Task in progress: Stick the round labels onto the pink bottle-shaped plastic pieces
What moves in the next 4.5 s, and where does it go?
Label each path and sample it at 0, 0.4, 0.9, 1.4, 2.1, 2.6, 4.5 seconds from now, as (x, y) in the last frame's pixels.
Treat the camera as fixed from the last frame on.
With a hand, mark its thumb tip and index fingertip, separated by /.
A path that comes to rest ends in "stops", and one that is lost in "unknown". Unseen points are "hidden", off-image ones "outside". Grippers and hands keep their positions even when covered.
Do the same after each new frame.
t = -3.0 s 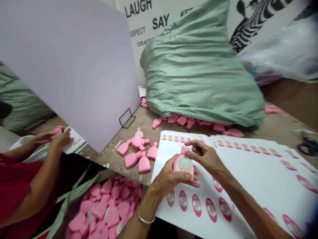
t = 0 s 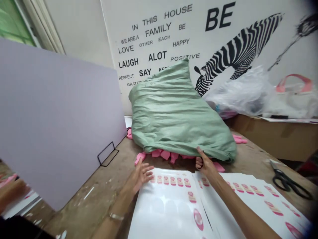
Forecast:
large green sack: (165, 104) (175, 96) (174, 91) (178, 110) (170, 119) stops
pink plastic bottle: hidden hidden hidden (207, 201) (204, 208) outside outside
small black blade tool: (184, 135) (208, 106) (212, 99) hidden hidden outside outside
left hand: (143, 159)/(149, 165) (151, 109)/(152, 110) (150, 104)/(148, 105) (153, 131)/(153, 134) (164, 211)/(165, 202) outside outside

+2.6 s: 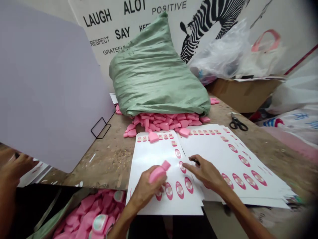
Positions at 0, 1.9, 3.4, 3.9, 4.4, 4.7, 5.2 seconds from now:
small black blade tool: (195, 161) (234, 148) hidden hidden hidden hidden hidden
round pale green label: hidden (170, 171) (174, 164) (164, 174) stops
left hand: (167, 177)/(168, 173) (156, 165)/(161, 168) (153, 168)/(162, 169) (153, 165)/(166, 168) unknown
right hand: (183, 168)/(186, 165) (231, 148)/(231, 150) (178, 162)/(185, 166) (168, 167)/(169, 170) stops

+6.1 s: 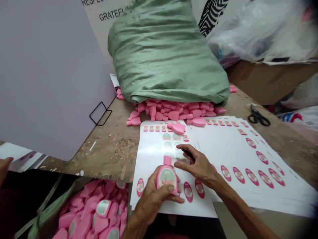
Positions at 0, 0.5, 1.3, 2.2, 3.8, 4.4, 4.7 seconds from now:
pink plastic bottle: (167, 178) (117, 144) (126, 138) stops
pink plastic bottle: (177, 128) (177, 132) (159, 171) (158, 172) (160, 174) (139, 172) (121, 156)
small black blade tool: (188, 154) (185, 132) (181, 166) (180, 167) (179, 171) (196, 134) (203, 119)
round pale green label: hidden (170, 169) (170, 169) (169, 170) (161, 175) (139, 174) (123, 157)
left hand: (175, 182)/(173, 170) (129, 147)/(117, 138) (164, 165)/(164, 165) (161, 165)/(163, 163) (168, 175)/(166, 168) (143, 169)/(146, 168) (122, 151)/(123, 153)
right hand: (176, 158)/(178, 146) (173, 139)/(182, 131) (179, 165)/(180, 167) (176, 166)/(179, 167) (169, 170)/(167, 165) (185, 135)/(187, 132) (197, 124)/(201, 117)

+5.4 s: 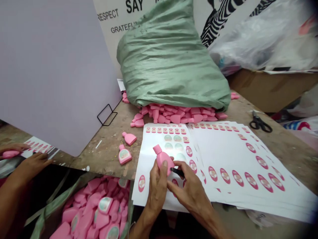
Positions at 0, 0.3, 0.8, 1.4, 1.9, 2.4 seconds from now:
pink plastic bottle: (164, 160) (167, 157) (176, 157) (175, 157) (173, 157) (171, 159)
small black blade tool: (177, 173) (198, 153) (193, 156) (192, 158) (199, 156) (191, 161)
round pale green label: (181, 157) (181, 157) (181, 157) (183, 157) (183, 155) (173, 160)
left hand: (167, 162)/(169, 159) (169, 152)/(172, 156) (178, 151)/(180, 154) (178, 151)/(180, 155) (162, 149)/(176, 154) (160, 150)/(174, 152)
right hand: (168, 178)/(172, 164) (194, 151)/(194, 152) (189, 154)/(191, 157) (187, 157)/(190, 157) (190, 153)/(189, 151) (180, 158)/(178, 156)

